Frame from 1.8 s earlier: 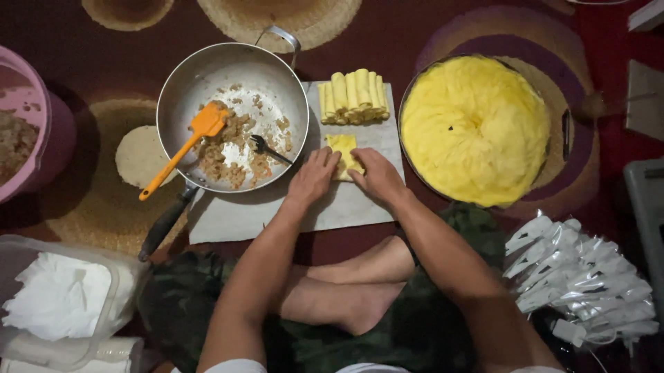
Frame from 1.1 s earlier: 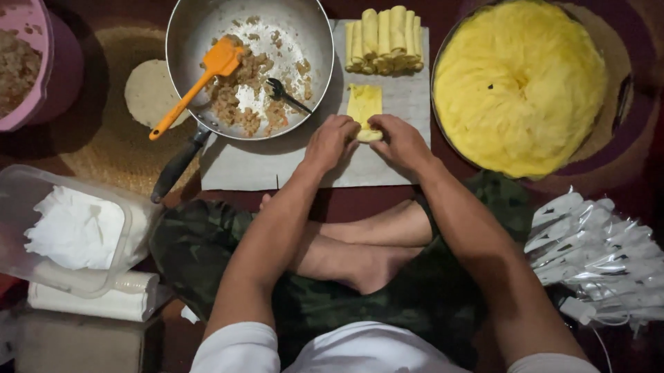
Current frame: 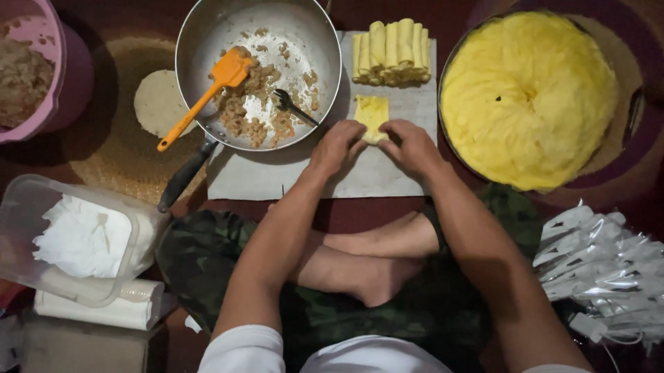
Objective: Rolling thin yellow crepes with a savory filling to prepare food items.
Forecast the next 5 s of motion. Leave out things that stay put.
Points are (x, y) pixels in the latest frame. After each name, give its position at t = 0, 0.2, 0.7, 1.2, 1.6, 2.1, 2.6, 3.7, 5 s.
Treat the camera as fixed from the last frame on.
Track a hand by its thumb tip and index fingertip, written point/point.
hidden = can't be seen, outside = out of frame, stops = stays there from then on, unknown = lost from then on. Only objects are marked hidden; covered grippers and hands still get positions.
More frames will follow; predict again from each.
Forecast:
yellow crepe roll: (371, 122) (371, 121) (373, 122) (376, 122) (376, 118) (377, 120) (377, 117) (375, 125) (388, 179)
left hand: (367, 144)/(364, 131) (364, 133)/(363, 123) (368, 137)/(368, 127) (367, 127)/(371, 109) (366, 122)/(365, 103) (376, 135)/(374, 112) (371, 122)/(369, 100) (372, 134)/(369, 116) (378, 219)/(367, 195)
right hand: (379, 143)/(382, 130) (381, 131)/(383, 126) (382, 118)/(375, 112) (379, 118)/(375, 110) (376, 128)/(383, 101) (380, 118)/(377, 112) (375, 124)/(381, 107) (370, 139)/(378, 112) (378, 182)/(373, 174)

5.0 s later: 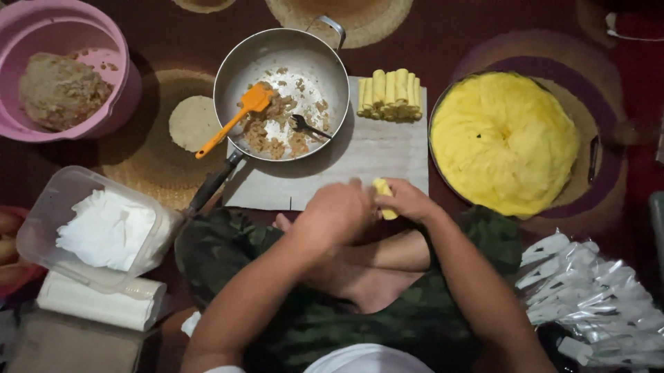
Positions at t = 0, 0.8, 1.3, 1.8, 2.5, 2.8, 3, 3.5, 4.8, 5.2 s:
yellow crepe roll: (385, 199) (406, 69) (390, 69) (417, 89) stops
right hand: (375, 202)/(371, 195) (399, 72)/(411, 50) (383, 76)/(396, 56) (428, 112)/(437, 102) (540, 156)/(543, 151) (539, 150)/(549, 147) (557, 151)/(567, 148) (589, 164)/(598, 163) (635, 151)/(622, 156) (596, 143)/(598, 139)

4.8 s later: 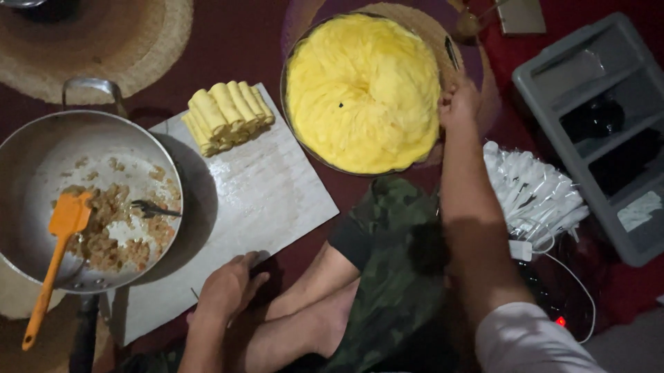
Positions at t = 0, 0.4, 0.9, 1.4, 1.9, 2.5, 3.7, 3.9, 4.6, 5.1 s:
right hand: (464, 71)/(458, 79) (437, 72)/(436, 67) (428, 82)/(430, 86) (428, 77)/(433, 79) (423, 74)/(423, 71) (423, 75)/(421, 71) (407, 62)/(406, 60) (407, 62)/(406, 59) (404, 67)/(402, 61) (422, 73)/(415, 66)

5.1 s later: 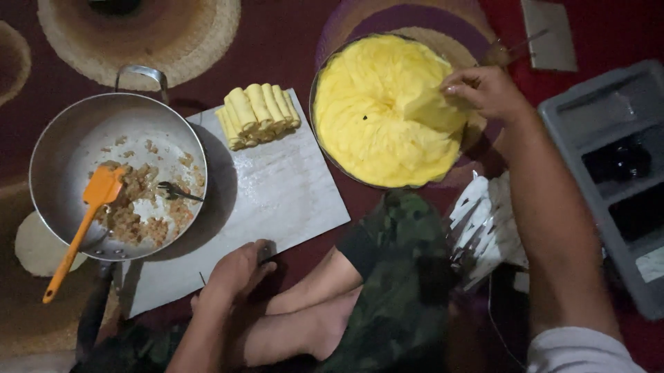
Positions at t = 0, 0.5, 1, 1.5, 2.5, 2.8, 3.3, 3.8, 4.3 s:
thin yellow crepe: (436, 108) (369, 141) (264, 233) (260, 228) (259, 212) (263, 213) (251, 216) stops
left hand: (267, 269)/(265, 249) (260, 243)/(252, 213) (233, 244)/(231, 229) (214, 234)/(214, 226) (217, 214)/(209, 193) (247, 240)/(242, 211) (257, 281)/(259, 251) (260, 284)/(258, 252) (255, 294)/(257, 266)
right hand: (451, 93)/(445, 86) (378, 137)/(360, 129) (256, 238)/(235, 233) (261, 209)/(246, 202) (254, 185)/(244, 168) (278, 205)/(281, 189) (290, 197)/(293, 191) (286, 217)/(285, 194) (304, 210)/(299, 193)

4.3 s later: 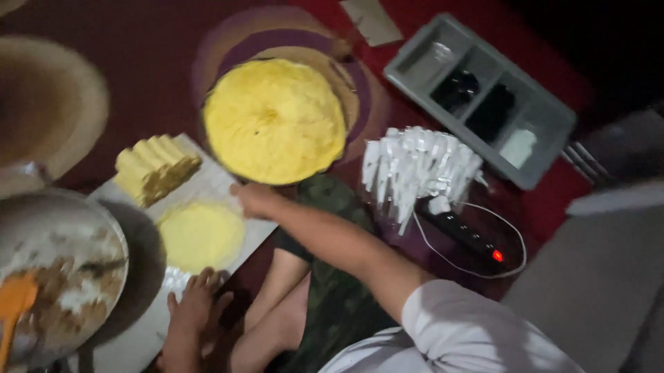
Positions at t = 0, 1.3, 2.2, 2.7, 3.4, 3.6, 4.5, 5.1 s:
black plastic spork: (102, 266) (72, 264) (5, 292) (19, 314) (30, 326) (26, 328) (224, 222) (218, 231)
orange spatula: (7, 329) outside outside outside outside outside outside outside
left hand: (229, 296)/(222, 272) outside outside outside outside outside (190, 267)/(188, 245) (203, 260)/(205, 244)
right hand: (247, 207)/(237, 195) (80, 260)/(79, 252) (28, 291)/(16, 285) (38, 310)/(24, 306) (42, 328)/(31, 324) (32, 330)/(23, 327) (239, 226)/(229, 220) (232, 232)/(225, 228)

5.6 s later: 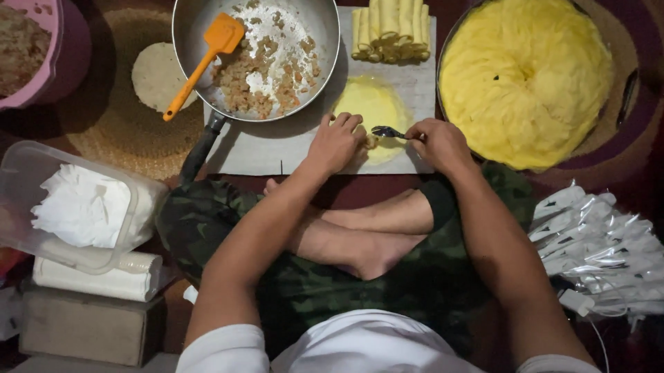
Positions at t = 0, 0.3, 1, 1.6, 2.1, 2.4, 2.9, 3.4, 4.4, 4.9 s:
black plastic spork: (393, 133) (390, 142) (395, 139) (386, 143) (385, 147) (389, 150) (352, 94) (279, 79) (279, 85) (279, 85)
left hand: (364, 152)/(359, 140) (358, 141)/(358, 143) (363, 143)/(365, 136) (357, 143)/(352, 141) (356, 150)/(355, 142) (355, 141)/(356, 141) (354, 144)/(354, 138) (347, 139)/(344, 137) (355, 167)/(351, 161) (356, 147)/(352, 142)
right hand: (413, 145)/(411, 140) (411, 150)/(407, 147) (413, 155)/(412, 150) (406, 159)/(404, 153) (402, 163)/(404, 156) (407, 164)/(407, 157) (371, 117)/(370, 102) (289, 83)/(296, 75) (373, 159)/(382, 158) (379, 144)/(381, 143)

